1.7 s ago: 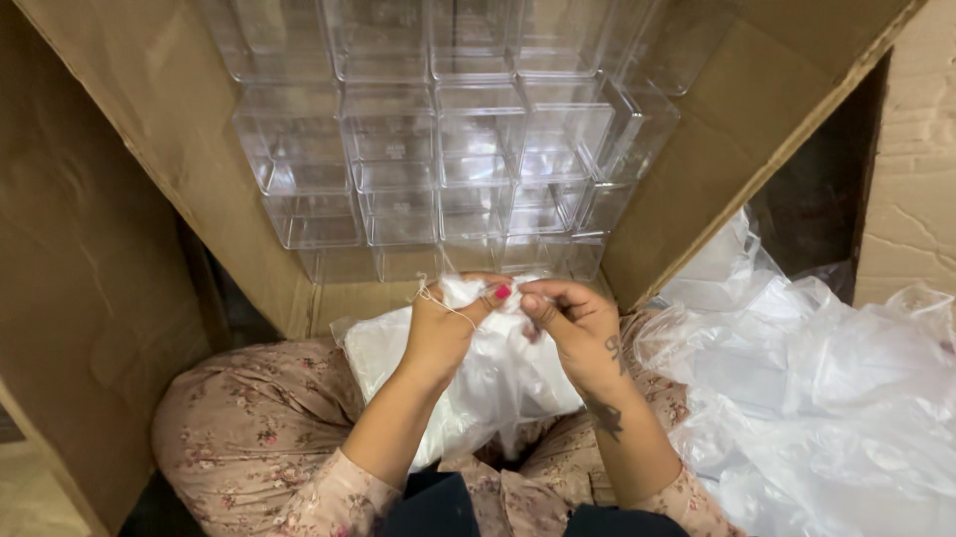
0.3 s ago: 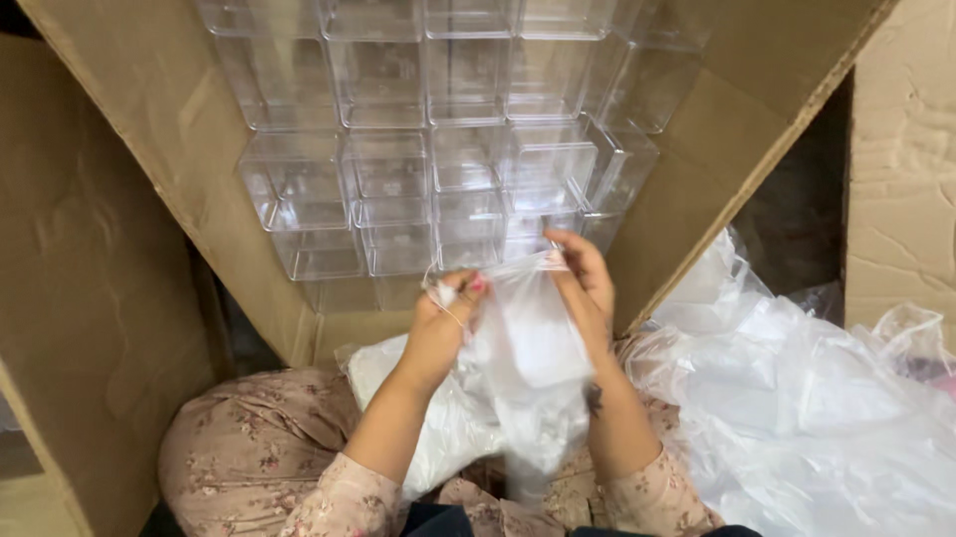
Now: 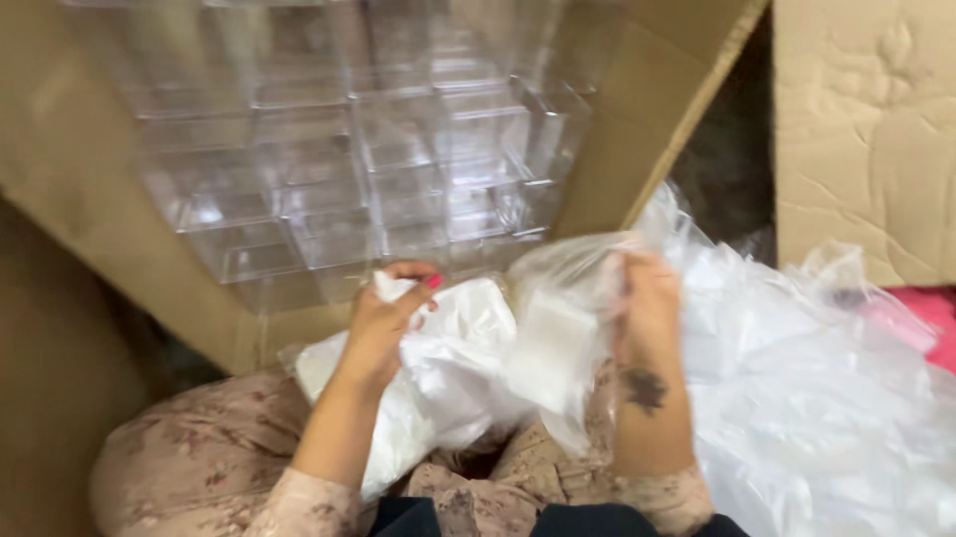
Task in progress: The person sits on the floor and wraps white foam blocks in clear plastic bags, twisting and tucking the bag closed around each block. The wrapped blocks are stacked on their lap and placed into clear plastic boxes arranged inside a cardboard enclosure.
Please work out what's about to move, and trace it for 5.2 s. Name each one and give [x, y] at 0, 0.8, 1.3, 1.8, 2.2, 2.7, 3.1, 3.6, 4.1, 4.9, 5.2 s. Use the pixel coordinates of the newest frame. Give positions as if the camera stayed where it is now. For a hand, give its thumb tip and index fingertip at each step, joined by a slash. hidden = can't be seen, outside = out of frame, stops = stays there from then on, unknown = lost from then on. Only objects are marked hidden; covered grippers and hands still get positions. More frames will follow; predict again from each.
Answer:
bunch of white plastic bags: [445, 355] [453, 404] [427, 424] [406, 431] [417, 441] [437, 418] [448, 418] [432, 419] [429, 417] [446, 417] [451, 407]
clear bag with white block: [556, 336] [756, 308] hidden hidden hidden hidden hidden hidden hidden hidden hidden
pile of filled clear bags: [807, 395] [807, 395] [807, 395] [767, 337] [809, 410] [770, 375] [777, 379] [872, 466] [869, 515] [834, 474] [730, 379]
left hand: [433, 288]/[429, 274] [437, 348]/[436, 316] [421, 371]/[416, 342] [399, 390]/[401, 361] [397, 378]/[399, 348] [416, 360]/[418, 329] [427, 357]/[429, 328] [424, 360]/[423, 331] [417, 356]/[416, 327] [432, 354]/[430, 328] [435, 338]/[430, 321]
right hand: [634, 254]/[624, 257] [729, 262]/[779, 261] [628, 113]/[637, 127] [641, 243]/[668, 248] [659, 304]/[685, 307] [656, 309]/[665, 308] [627, 271]/[643, 275] [622, 309]/[652, 302] [724, 402]/[743, 389] [749, 388]/[734, 367] [742, 347]/[746, 327]

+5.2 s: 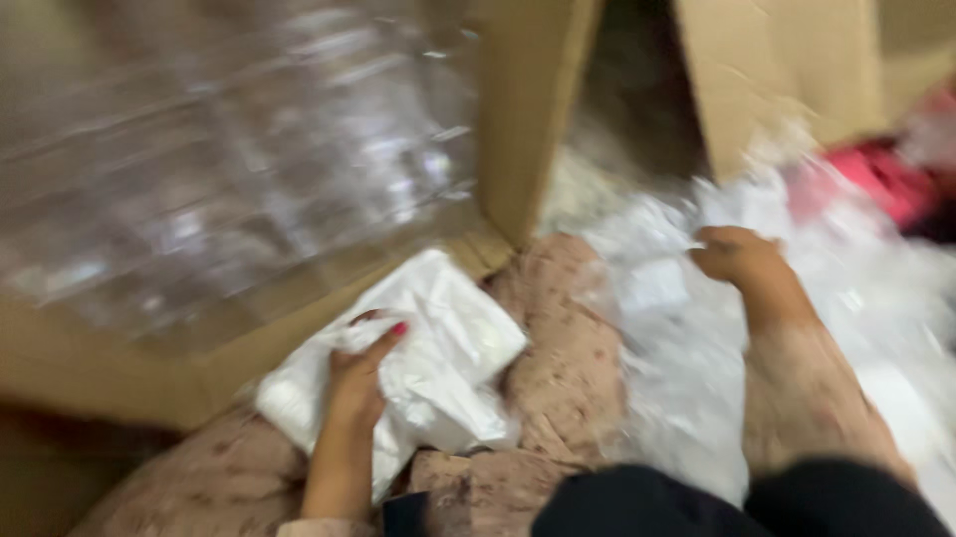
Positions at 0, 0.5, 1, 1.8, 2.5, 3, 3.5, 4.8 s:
bunch of white plastic bags: [433, 388] [395, 361] [381, 357] [403, 329] [430, 352] [433, 357] [415, 376] [378, 434]
clear bag with white block: hidden hidden hidden [366, 294] [478, 281] [634, 330] [845, 396] hidden
left hand: [396, 326]/[387, 310] [351, 286]/[330, 286] [325, 275]/[331, 275] [305, 244]/[340, 225] [355, 293]/[351, 281] [367, 308]/[351, 272] [341, 337]/[325, 314] [356, 344]/[342, 346]
right hand: [694, 245]/[694, 225] [388, 268]/[383, 253] [363, 257]/[361, 268] [325, 220]/[332, 199] [536, 204]/[527, 209] unknown

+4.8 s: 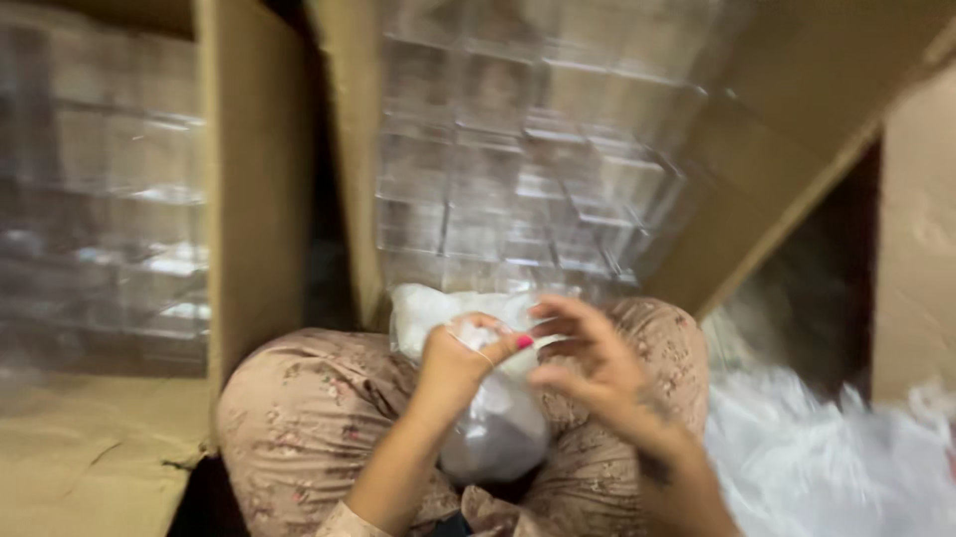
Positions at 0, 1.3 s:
bunch of white plastic bags: [493, 418] [506, 369]
left hand: [519, 340]/[505, 337] [446, 259]/[450, 270]
right hand: [551, 367]/[554, 311] [566, 247]/[559, 248]

